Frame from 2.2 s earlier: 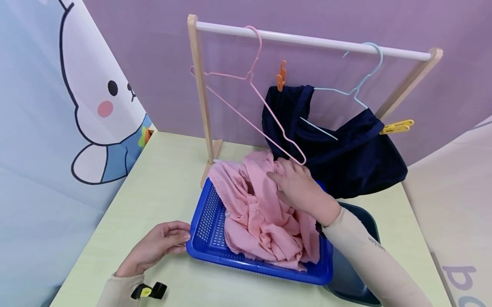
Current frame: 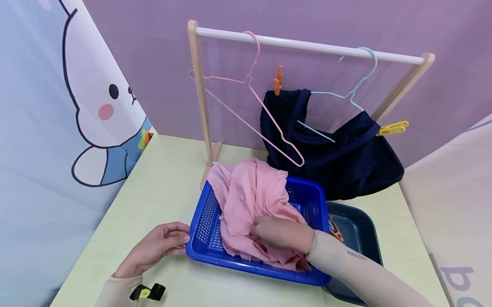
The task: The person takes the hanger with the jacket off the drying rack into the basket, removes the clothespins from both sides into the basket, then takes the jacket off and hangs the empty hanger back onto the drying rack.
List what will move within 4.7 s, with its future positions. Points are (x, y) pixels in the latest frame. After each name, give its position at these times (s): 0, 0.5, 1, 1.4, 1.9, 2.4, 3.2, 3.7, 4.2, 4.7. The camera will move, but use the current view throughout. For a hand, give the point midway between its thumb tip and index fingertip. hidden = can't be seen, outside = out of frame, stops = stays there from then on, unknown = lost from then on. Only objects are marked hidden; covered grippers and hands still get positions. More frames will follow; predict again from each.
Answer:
pink garment: (255, 211) (253, 209) (262, 217) (262, 218) (262, 218) (257, 217) (257, 226) stops
blue plastic basket: (260, 229) (259, 229) (260, 228) (259, 229) (259, 229) (259, 228) (266, 237) (261, 231) stops
right hand: (256, 238) (248, 232) (259, 174) (258, 172) (262, 172) (263, 214) (260, 237) (256, 224) (240, 196) (217, 167)

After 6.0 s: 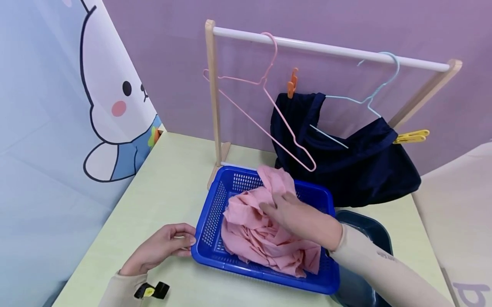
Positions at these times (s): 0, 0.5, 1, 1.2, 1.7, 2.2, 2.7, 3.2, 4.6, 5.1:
pink garment: (265, 227) (264, 230) (272, 233) (274, 231) (274, 231) (273, 236) (271, 236) (276, 235) (286, 240) (286, 240)
left hand: (195, 240) (195, 240) (195, 240) (195, 240) (195, 240) (194, 240) (195, 240) (196, 218) (225, 188) (245, 178)
right hand: (267, 214) (268, 238) (271, 220) (276, 193) (279, 179) (276, 219) (274, 220) (284, 210) (392, 168) (406, 155)

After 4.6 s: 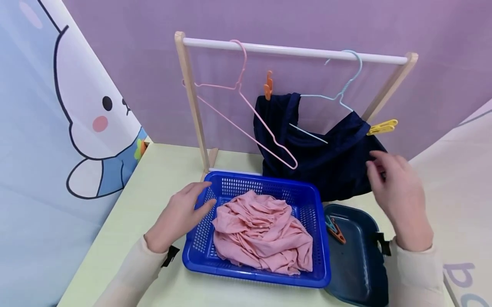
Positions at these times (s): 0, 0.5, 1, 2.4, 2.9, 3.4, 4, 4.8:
navy jacket: (321, 155) (323, 155) (326, 153) (344, 156) (355, 166) (364, 181) (345, 182) (290, 187)
light blue hanger: (339, 96) (339, 96) (344, 92) (381, 106) (403, 126) (406, 152) (382, 172) (294, 171)
yellow clothespin: (383, 127) (383, 127) (392, 123) (446, 138) (476, 156) (480, 171) (454, 169) (363, 183)
orange clothespin: (268, 85) (268, 85) (270, 83) (276, 96) (284, 115) (280, 154) (272, 202) (202, 182)
left hand: (211, 193) (229, 181) (232, 161) (246, 124) (272, 125) (274, 161) (267, 206) (204, 193)
right hand: (368, 159) (380, 145) (389, 142) (440, 154) (466, 169) (469, 181) (451, 181) (369, 200)

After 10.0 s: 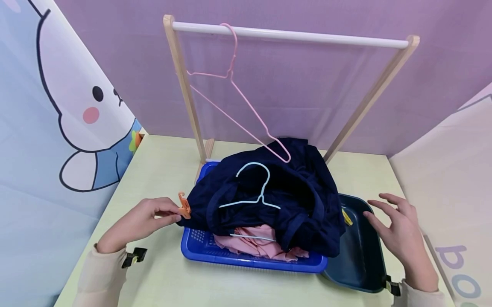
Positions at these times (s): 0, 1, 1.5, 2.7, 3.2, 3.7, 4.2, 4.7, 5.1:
navy jacket: (265, 194) (264, 193) (277, 188) (267, 193) (267, 194) (271, 188) (260, 189) (264, 194) (263, 194)
orange clothespin: (184, 206) (184, 206) (184, 206) (183, 203) (183, 204) (205, 208) (260, 193) (325, 192) (354, 197)
right hand: (368, 210) (283, 208) (220, 218) (179, 209) (179, 209) (202, 213) (258, 199) (324, 194) (354, 200)

